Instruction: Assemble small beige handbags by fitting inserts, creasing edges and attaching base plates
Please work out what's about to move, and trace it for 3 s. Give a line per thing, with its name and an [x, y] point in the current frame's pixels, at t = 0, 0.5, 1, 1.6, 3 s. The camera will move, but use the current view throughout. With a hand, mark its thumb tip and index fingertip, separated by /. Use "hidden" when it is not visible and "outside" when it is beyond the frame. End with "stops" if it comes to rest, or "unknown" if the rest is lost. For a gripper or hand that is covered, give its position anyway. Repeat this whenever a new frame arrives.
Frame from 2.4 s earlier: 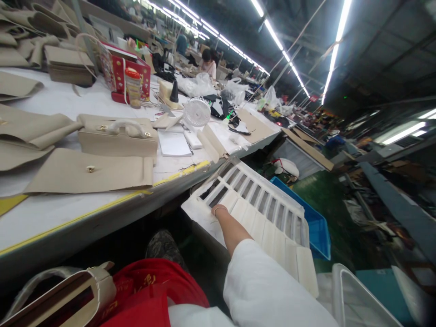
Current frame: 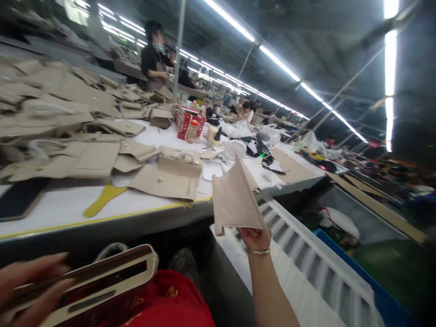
beige handbag with handle: hidden outside outside outside [31, 313]
folded cream bag insert: [236, 200] [84, 232] [32, 264] [38, 302] [46, 301]
right hand: [260, 218]/[256, 220] [132, 249]/[138, 196] [91, 270]/[95, 222] [89, 291]/[79, 258] [94, 297]/[81, 267]

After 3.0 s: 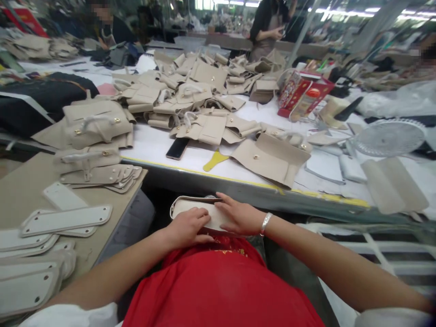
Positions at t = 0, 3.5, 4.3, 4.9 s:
beige handbag with handle: [201, 216] [212, 220] stops
folded cream bag insert: [201, 213] [211, 218] [212, 218] [215, 216]
left hand: [215, 241]/[211, 224] [174, 207]/[170, 214] [175, 206]/[169, 212] [177, 204]/[174, 212]
right hand: [223, 228]/[215, 205] [250, 211]/[248, 223] [254, 223]/[256, 229] [249, 227]/[253, 231]

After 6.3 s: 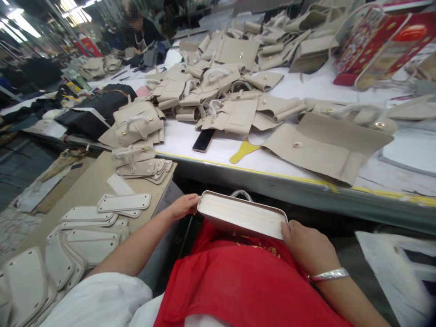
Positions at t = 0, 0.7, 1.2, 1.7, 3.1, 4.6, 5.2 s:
beige handbag with handle: [242, 221] [243, 221] [233, 215] [234, 214] [237, 216] [241, 223] [235, 221]
folded cream bag insert: [242, 215] [243, 217] [230, 213] [231, 213] [237, 211] [243, 220] [236, 216]
left hand: [203, 197]/[199, 204] [206, 201]/[196, 203] [267, 244]/[271, 230] [269, 249]/[273, 230] [206, 199]/[198, 202] [244, 209]/[253, 211] [203, 199]/[216, 198]
right hand: [284, 227]/[290, 234] [282, 225]/[290, 235] [284, 224]/[289, 233] [286, 225]/[288, 234] [272, 223]/[282, 233] [258, 211]/[265, 209] [218, 200]/[224, 196]

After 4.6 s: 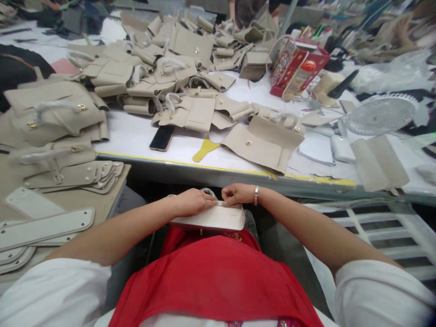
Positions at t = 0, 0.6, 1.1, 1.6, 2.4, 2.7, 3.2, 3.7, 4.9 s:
beige handbag with handle: [208, 220] [202, 219] [202, 224] [202, 221] [203, 216] stops
folded cream bag insert: [209, 217] [202, 214] [202, 214] [203, 216] [206, 213] [205, 211] [202, 210] stops
left hand: [209, 206]/[218, 206] [167, 202]/[181, 200] [176, 209]/[181, 202] [206, 234]/[209, 230] [209, 224]/[206, 225] [207, 223]/[205, 218] [206, 223]/[205, 219] [207, 221]/[204, 221] [175, 214]/[173, 215]
right hand: [222, 206]/[228, 202] [183, 202]/[189, 196] [214, 203]/[221, 201] [237, 237]/[234, 237] [234, 227]/[241, 222] [231, 230]/[238, 243] [227, 225]/[224, 239] [227, 223]/[223, 233] [189, 218]/[180, 231]

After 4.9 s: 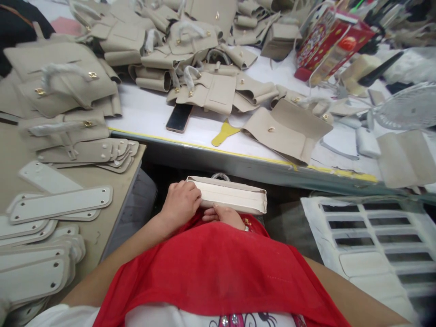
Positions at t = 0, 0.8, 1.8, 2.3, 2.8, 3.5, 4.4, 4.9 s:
beige handbag with handle: [226, 201] [227, 204] [223, 198] [226, 198] [228, 199] [229, 203] [234, 210] [230, 209]
folded cream bag insert: [226, 195] [228, 200] [215, 194] [219, 196] [220, 194] [223, 199] [236, 205] [232, 203]
yellow plastic creasing tool: [225, 133] [225, 133] [229, 127] [240, 140] [243, 131] [278, 203] [278, 199] [248, 186]
left hand: [201, 198]/[197, 199] [192, 200]/[195, 185] [258, 212]/[257, 193] [254, 202]/[251, 192] [259, 221]/[255, 194] [262, 225]/[257, 196] [265, 191]/[255, 197] [237, 188]/[233, 187]
right hand: [213, 203]/[205, 215] [197, 213]/[198, 230] [218, 132]/[228, 126] [250, 147]/[248, 132] [245, 137]/[246, 135] [272, 190]/[272, 196] [263, 187]/[263, 191] [234, 183]/[236, 184]

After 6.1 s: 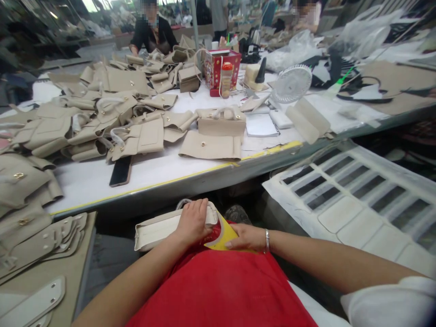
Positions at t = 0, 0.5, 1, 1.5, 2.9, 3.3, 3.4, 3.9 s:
folded cream bag insert: [172, 228] [169, 229] [168, 226] [167, 225] [166, 227] [165, 229] stops
yellow plastic creasing tool: [227, 236] [229, 228] [226, 223] [225, 226] [219, 184] [209, 188] [219, 187] [202, 190]
left hand: [210, 226]/[208, 200] [207, 227]/[207, 201] [201, 226]/[207, 199] [208, 223]/[204, 198] [209, 225]/[205, 202] [210, 226]/[206, 205] [210, 227]/[206, 204] [205, 230]/[199, 208]
right hand: [227, 246]/[217, 238] [222, 230]/[220, 230] [217, 224]/[218, 229] [212, 221]/[213, 228] [211, 178]/[210, 180] [201, 185]/[201, 183] [206, 184]/[207, 181] [186, 190]/[191, 193]

